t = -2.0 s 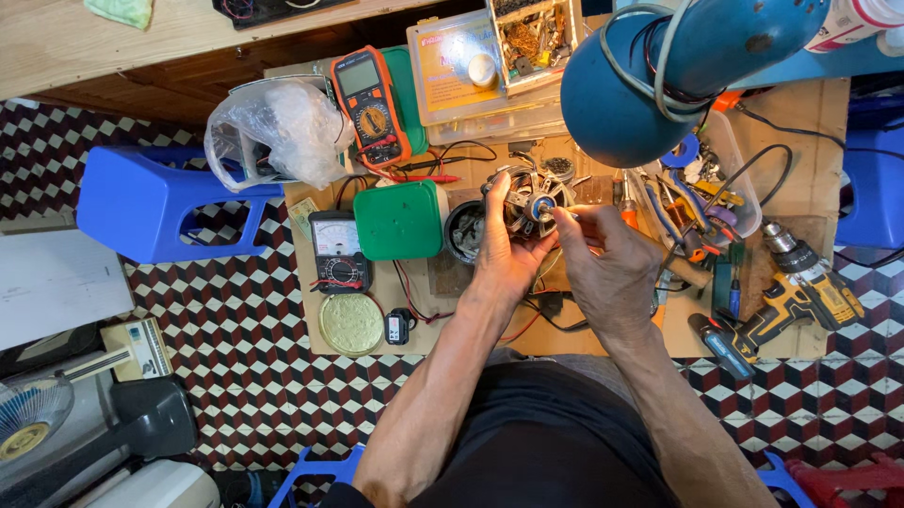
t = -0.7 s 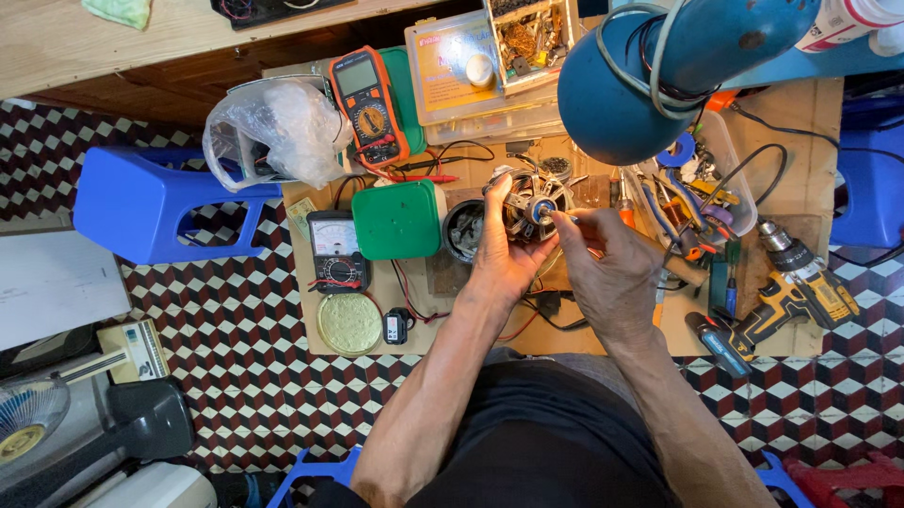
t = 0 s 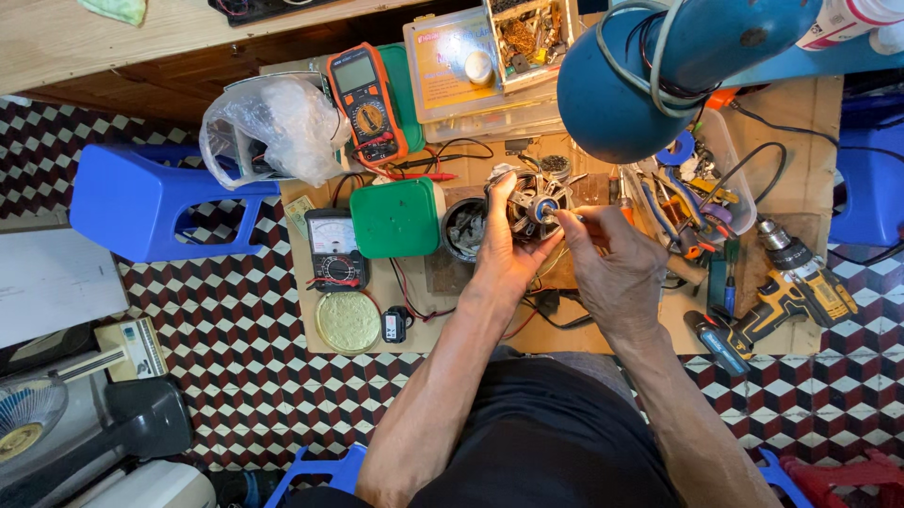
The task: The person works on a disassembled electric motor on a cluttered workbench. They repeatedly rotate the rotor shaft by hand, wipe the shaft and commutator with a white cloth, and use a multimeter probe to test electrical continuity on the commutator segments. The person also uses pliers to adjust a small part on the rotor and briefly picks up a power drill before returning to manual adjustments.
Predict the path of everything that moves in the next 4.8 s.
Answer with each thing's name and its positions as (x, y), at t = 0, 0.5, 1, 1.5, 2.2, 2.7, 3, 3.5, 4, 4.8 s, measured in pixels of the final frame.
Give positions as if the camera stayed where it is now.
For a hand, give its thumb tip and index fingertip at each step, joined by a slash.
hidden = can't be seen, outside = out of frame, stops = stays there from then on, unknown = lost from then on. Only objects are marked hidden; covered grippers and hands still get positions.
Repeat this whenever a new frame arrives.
left hand: (508, 178)/(530, 188) (513, 183)/(532, 190) (512, 182)/(530, 194) (510, 183)/(528, 192) (513, 181)/(529, 188) (525, 183)/(530, 184) (531, 189)/(522, 183) (531, 190)/(519, 183) (529, 187)/(525, 184) (535, 190)/(509, 190)
right hand: (563, 220)/(576, 218) (568, 222)/(582, 222) (565, 225)/(574, 222) (565, 225)/(576, 221) (567, 222)/(579, 220) (593, 226)/(605, 254) (603, 226)/(601, 274) (603, 227)/(597, 283) (605, 228)/(602, 281) (616, 223)/(602, 268)

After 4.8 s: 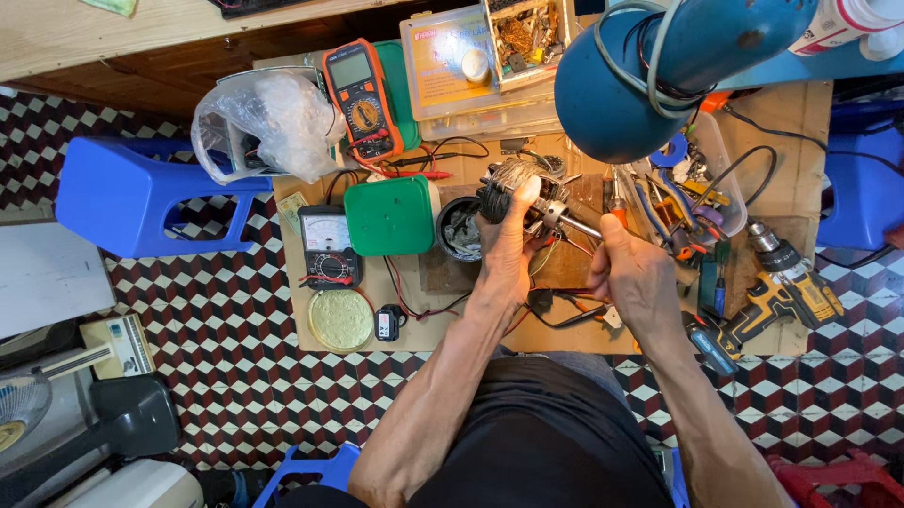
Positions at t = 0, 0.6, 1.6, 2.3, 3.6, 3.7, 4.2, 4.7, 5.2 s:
electric fan motor with shaft: (521, 196) (529, 196) (562, 241) (578, 247) (570, 246) (571, 246) (570, 247) (569, 245) (560, 236)
left hand: (531, 189)/(505, 189) (547, 190)/(536, 184) (595, 271)/(522, 208) (610, 282)/(540, 208) (603, 275)/(535, 211) (603, 276)/(535, 211) (602, 277)/(534, 213) (600, 274)/(534, 215) (591, 265)/(525, 215)
right hand: (610, 223)/(596, 267) (600, 240)/(592, 262) (600, 305)/(584, 302) (590, 306)/(597, 301) (589, 303)/(580, 300) (591, 306)/(587, 306) (591, 304)/(588, 308) (588, 308)/(591, 308) (587, 312)/(593, 310)

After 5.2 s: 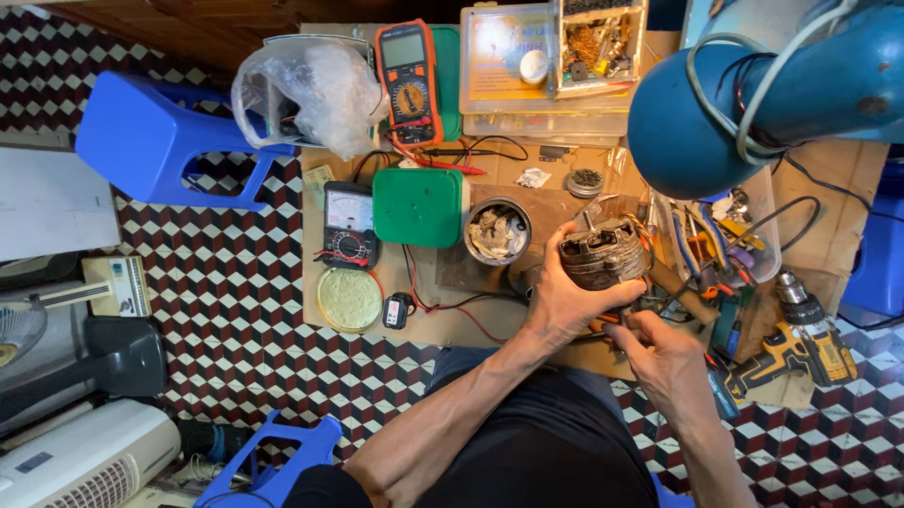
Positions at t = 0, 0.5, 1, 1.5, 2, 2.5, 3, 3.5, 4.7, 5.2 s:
electric fan motor with shaft: (603, 254) (464, 241) (449, 249) (431, 250) (462, 262) (472, 254) (505, 274) (477, 266) (483, 280) (456, 268)
red alligator clip lead: hidden (565, 266) (564, 259) (563, 254) (567, 245) (584, 249) (606, 222) (607, 227) (607, 217) (607, 244)
left hand: (634, 289)/(567, 224) (438, 251)/(477, 238) (411, 255)/(459, 241) (377, 264)/(468, 222) (381, 265)/(419, 273) (386, 278)/(472, 224) (416, 294)/(493, 257) (389, 282)/(438, 272) (392, 291)/(410, 310) (362, 289)/(460, 230)
right hand: (613, 333)/(617, 331) (611, 314)/(624, 279) (537, 277)/(542, 241) (629, 293)/(638, 272) (596, 258)/(603, 234) (621, 263)/(629, 263) (630, 266)/(631, 253) (617, 283)/(624, 270) (593, 247)/(621, 222) (599, 265)/(600, 262)

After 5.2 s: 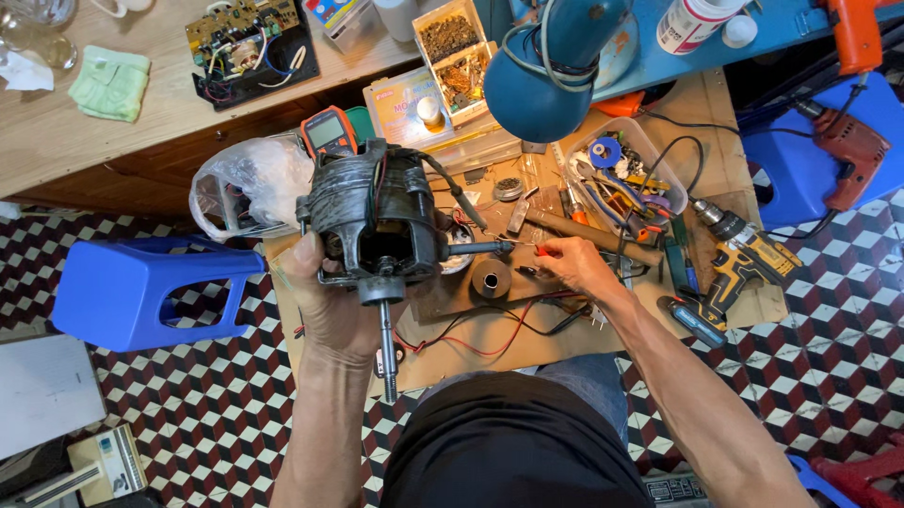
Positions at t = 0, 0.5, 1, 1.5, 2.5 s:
electric fan motor with shaft: (373, 216) (369, 219) (348, 223) (326, 240) (410, 310)
red alligator clip lead: (544, 250) (564, 254) (547, 259) (533, 275) (533, 275)
left hand: (303, 237)/(370, 193) (304, 242)/(379, 184) (261, 248)/(369, 184) (221, 267)/(348, 188) (425, 302)/(423, 261)
right hand: (537, 260)/(539, 260) (559, 261)/(568, 264) (563, 261)/(574, 237) (471, 211)/(466, 198) (463, 276)/(435, 262)

